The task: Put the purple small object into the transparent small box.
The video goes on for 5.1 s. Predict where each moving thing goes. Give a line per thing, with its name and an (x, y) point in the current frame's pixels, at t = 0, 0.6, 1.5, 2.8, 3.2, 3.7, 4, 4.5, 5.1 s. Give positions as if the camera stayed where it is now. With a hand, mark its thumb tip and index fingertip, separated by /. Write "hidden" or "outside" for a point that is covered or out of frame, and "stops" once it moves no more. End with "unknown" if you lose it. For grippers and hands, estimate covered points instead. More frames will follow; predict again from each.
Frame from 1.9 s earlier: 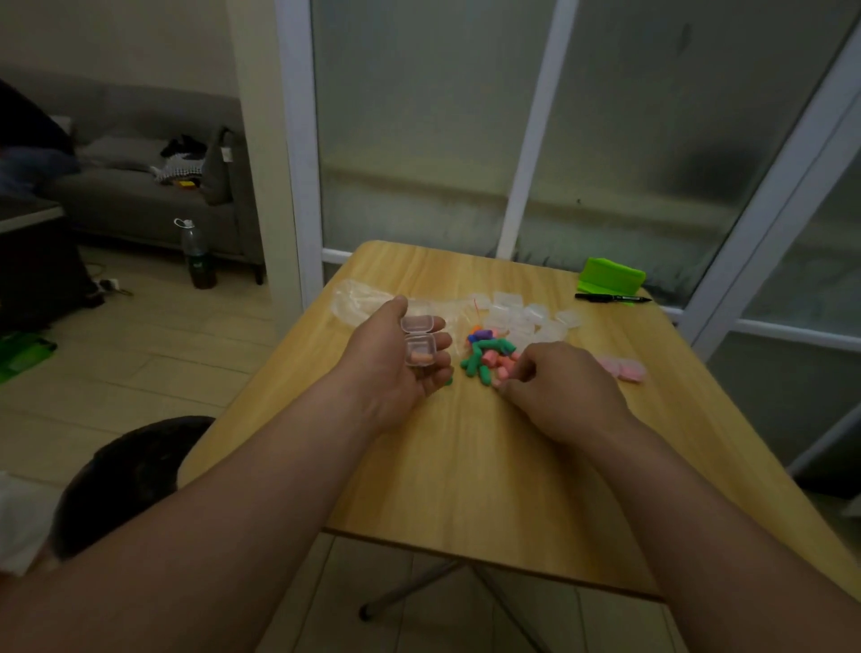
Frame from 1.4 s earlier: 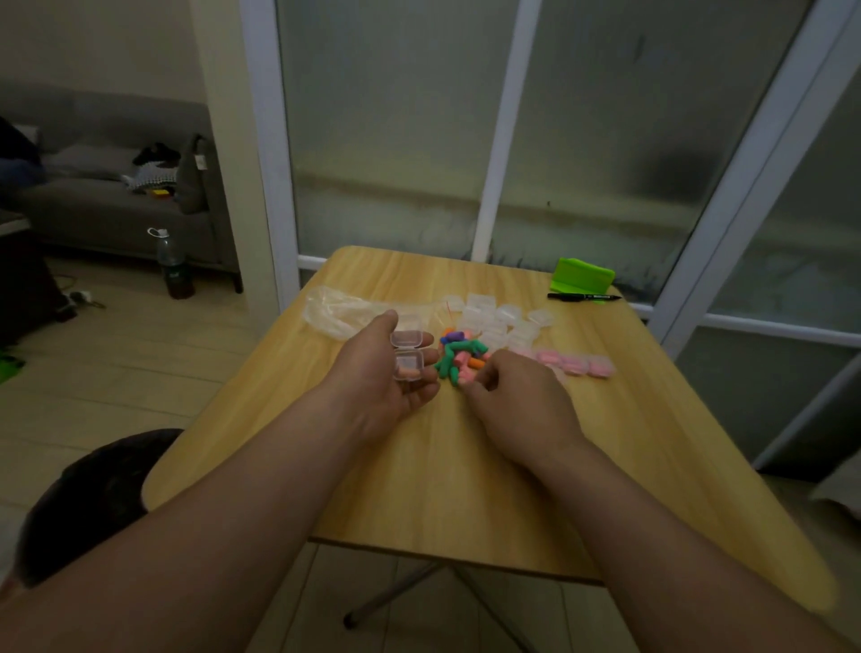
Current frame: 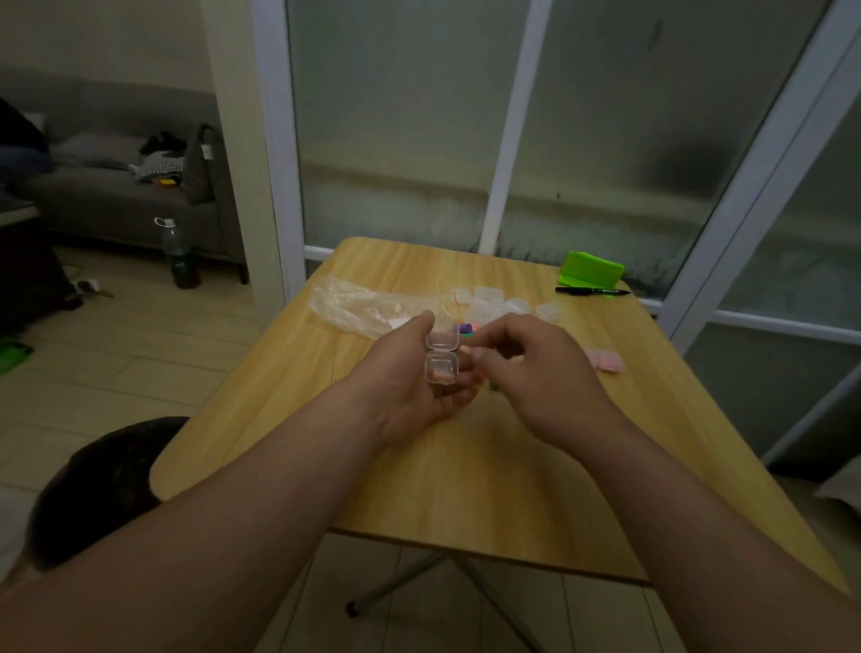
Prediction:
small transparent box: (443, 362) (442, 362) (448, 371) (616, 379) (588, 378) hidden hidden hidden hidden
pink earplug: (465, 350) (443, 363) hidden hidden hidden hidden hidden hidden hidden
left hand: (431, 317)/(475, 343) (437, 321)/(485, 347) (445, 319)/(485, 353) (503, 312)/(505, 318) (505, 311)/(509, 318) (446, 271)/(458, 276) (427, 259)/(442, 270) (416, 252)/(434, 263) (495, 328)/(497, 306)
right hand: (471, 351)/(474, 351) (454, 357)/(449, 347) (440, 377)/(455, 360) (611, 384)/(618, 366) (592, 385)/(596, 355) (576, 354)/(572, 344) (519, 328)/(502, 306) (499, 342)/(487, 321) (511, 314)/(499, 313)

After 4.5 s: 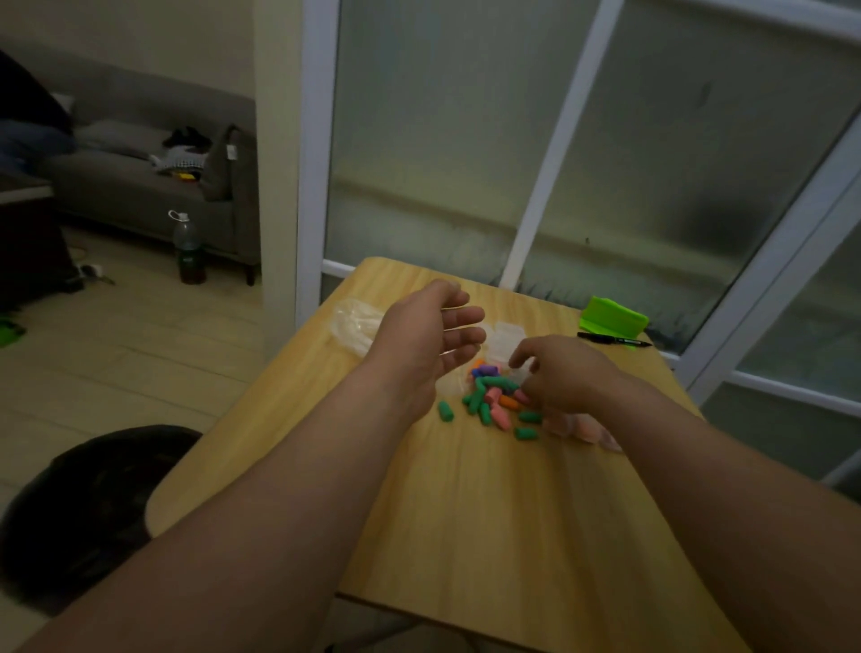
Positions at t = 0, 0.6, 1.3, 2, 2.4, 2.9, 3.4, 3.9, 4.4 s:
small transparent box: (517, 373) (540, 372) (540, 399) (532, 397) (537, 409) (538, 411) (529, 415) (445, 387) (455, 405)
left hand: (454, 289)/(470, 302) (532, 380)/(533, 354) (555, 397)/(550, 393) (531, 399)/(534, 385) (549, 415)/(551, 391) (544, 431)/(548, 404) (519, 435)/(531, 395) (453, 336)/(479, 374) (448, 357)/(479, 387)
right hand: (522, 386)/(510, 361) (549, 366)/(536, 363) (550, 378)/(525, 412) (550, 399)/(541, 370) (542, 396)/(537, 401) (535, 406)/(545, 410) (556, 404)/(545, 394) (559, 407)/(546, 400) (526, 430)/(520, 426)

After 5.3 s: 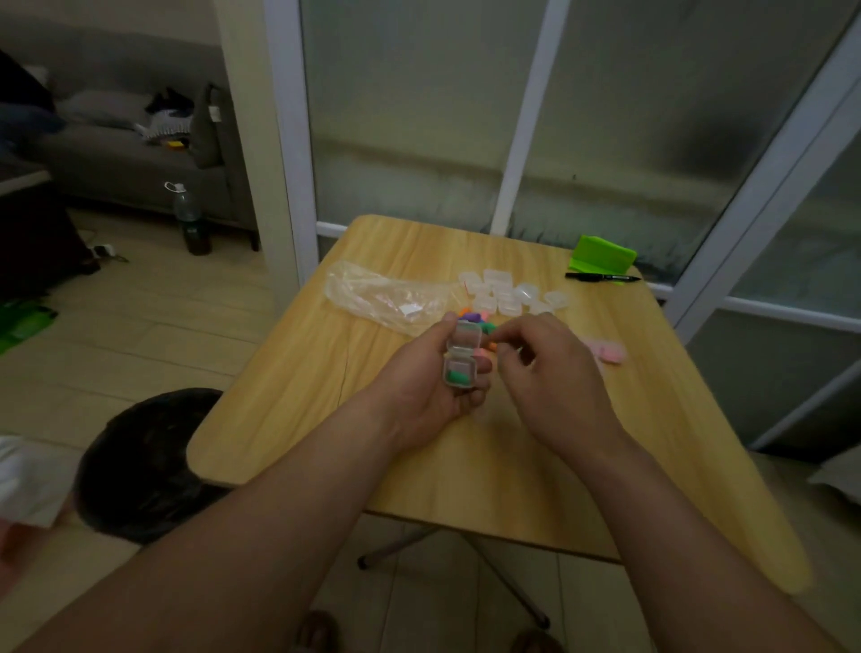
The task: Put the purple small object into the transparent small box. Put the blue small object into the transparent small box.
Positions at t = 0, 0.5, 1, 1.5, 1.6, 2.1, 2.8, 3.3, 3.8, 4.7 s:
small transparent box: (461, 358) (452, 345) (459, 347) (462, 356) (462, 353) (459, 357) (451, 359) (470, 369) (506, 366) (624, 373)
green earplug: (459, 377) (448, 362) (455, 366) (460, 374) (459, 369) (457, 368) hidden hidden hidden hidden
green earplug: hidden (506, 355) (504, 346) (461, 351) (459, 350) (456, 359) hidden hidden hidden hidden
left hand: (454, 317)/(487, 341) (442, 305)/(480, 334) (450, 306)/(485, 337) (456, 316)/(495, 334) (455, 312)/(493, 331) (454, 315)/(492, 335) (451, 305)/(492, 336) (480, 369)/(505, 348) (501, 368)/(525, 349) (514, 342)/(525, 330)
right hand: (500, 349)/(492, 343) (519, 345)/(511, 335) (511, 341)/(509, 341) (471, 352)/(469, 344) (470, 353)/(466, 345) (472, 360)/(460, 348) (457, 383)/(463, 356) (462, 386)/(480, 314) (493, 371)/(493, 348) (615, 375)/(634, 367)

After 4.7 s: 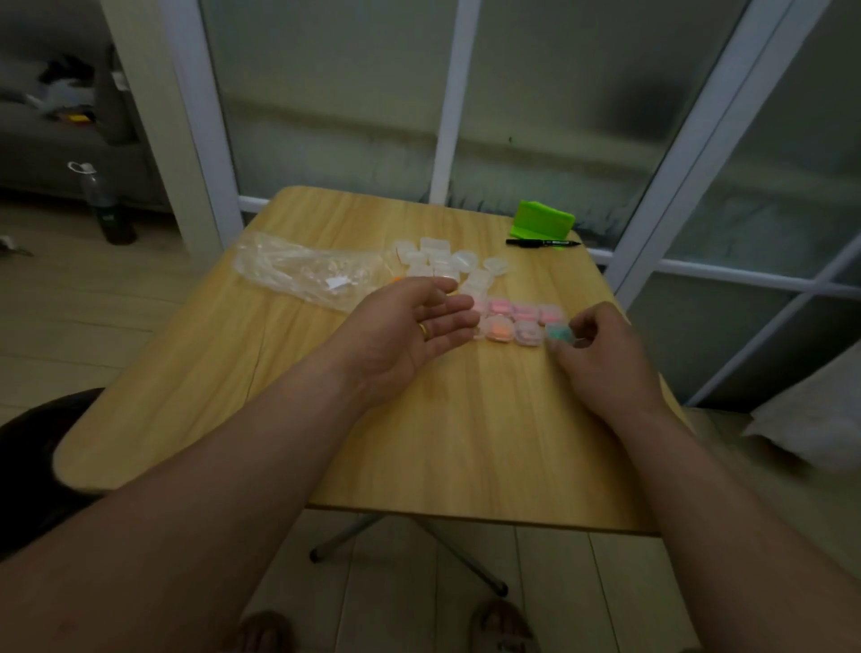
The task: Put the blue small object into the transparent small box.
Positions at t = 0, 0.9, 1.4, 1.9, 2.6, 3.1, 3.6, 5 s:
small transparent box: hidden hidden (458, 260) (421, 274) (439, 301) (440, 315) (449, 319) (423, 353)
left hand: (442, 308)/(456, 295) (385, 243)/(410, 244) (377, 239)/(402, 241) (417, 271)/(433, 286) (450, 311)/(444, 285) (451, 311)/(439, 315) (452, 322)/(455, 318) (439, 356)/(457, 340)
right hand: (552, 338)/(571, 329) (473, 262)/(478, 235) (465, 256)/(458, 245) (417, 276)/(423, 263) (450, 289)/(443, 296) (447, 303)/(443, 307) (450, 310)/(449, 322) (421, 312)/(426, 314)

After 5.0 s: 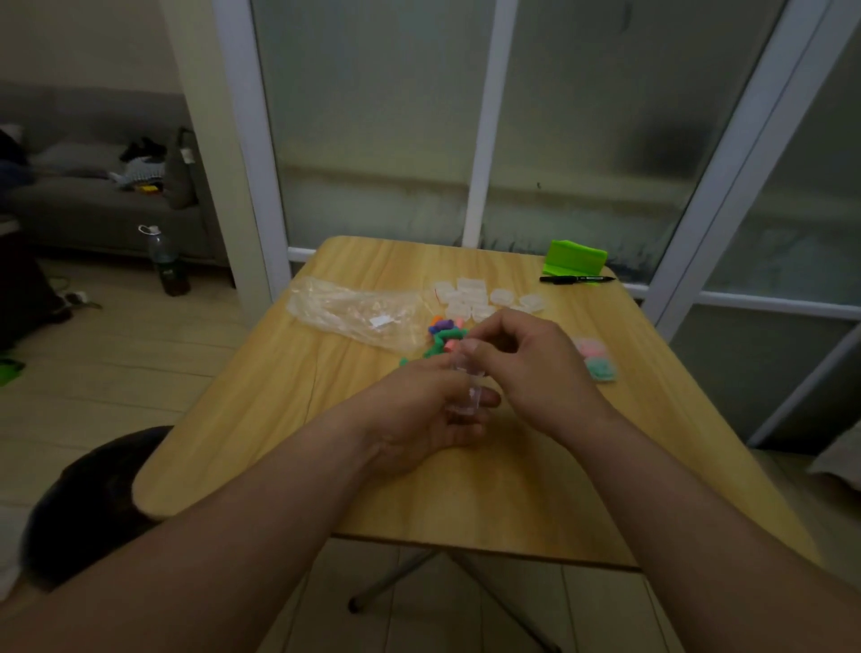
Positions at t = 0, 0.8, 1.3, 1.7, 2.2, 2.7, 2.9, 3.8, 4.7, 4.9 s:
small transparent box: (468, 386) (356, 334) (371, 336) (411, 357) (412, 354) (390, 347) (389, 344) (398, 349) (426, 354) (422, 353)
green earplug: (405, 362) (405, 362) (409, 359) (428, 336) (408, 370) (388, 365) (386, 361) (395, 365) (421, 373) (417, 370)
green earplug: hidden hidden hidden hidden hidden (444, 363) (433, 355) (431, 338) (418, 360) (415, 357)
left hand: (484, 390)/(500, 374) (343, 299)/(384, 309) (354, 302)/(395, 314) (396, 322)/(442, 336) (403, 320)/(448, 330) (375, 313)/(415, 323) (372, 310)/(410, 320) (384, 315)/(422, 325) (414, 321)/(455, 333) (411, 320)/(448, 332)
right hand: (465, 347)/(470, 348) (437, 363)/(436, 355) (420, 358)/(425, 362) (444, 341)/(443, 337) (418, 370)/(417, 363) (451, 350)/(445, 344) (442, 355)/(435, 340) (448, 333)/(445, 332) (429, 358)/(429, 357) (429, 357)/(427, 352)

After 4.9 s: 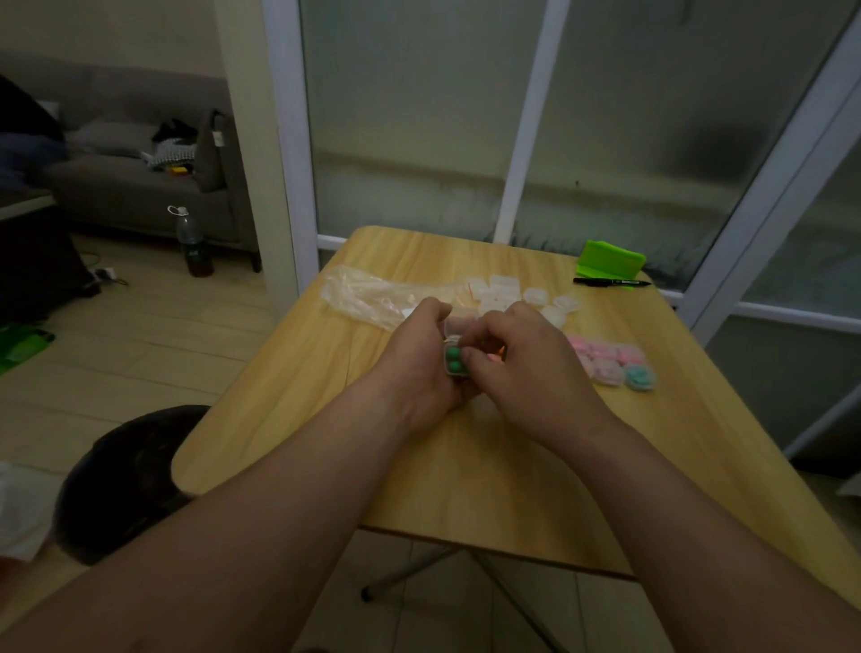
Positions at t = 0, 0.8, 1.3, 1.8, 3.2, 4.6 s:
small transparent box: (457, 349) (452, 353) (487, 355) (560, 368) (653, 410) hidden
left hand: (450, 314)/(487, 329) (440, 297)/(492, 335) (497, 355)/(517, 339) (567, 368)/(590, 364) (474, 253)/(504, 271) (541, 312)/(556, 324)
right hand: (467, 354)/(466, 348) (462, 351)/(462, 339) (484, 369)/(499, 322) (557, 383)/(558, 352) (579, 329)/(582, 317) (548, 336)/(535, 331)

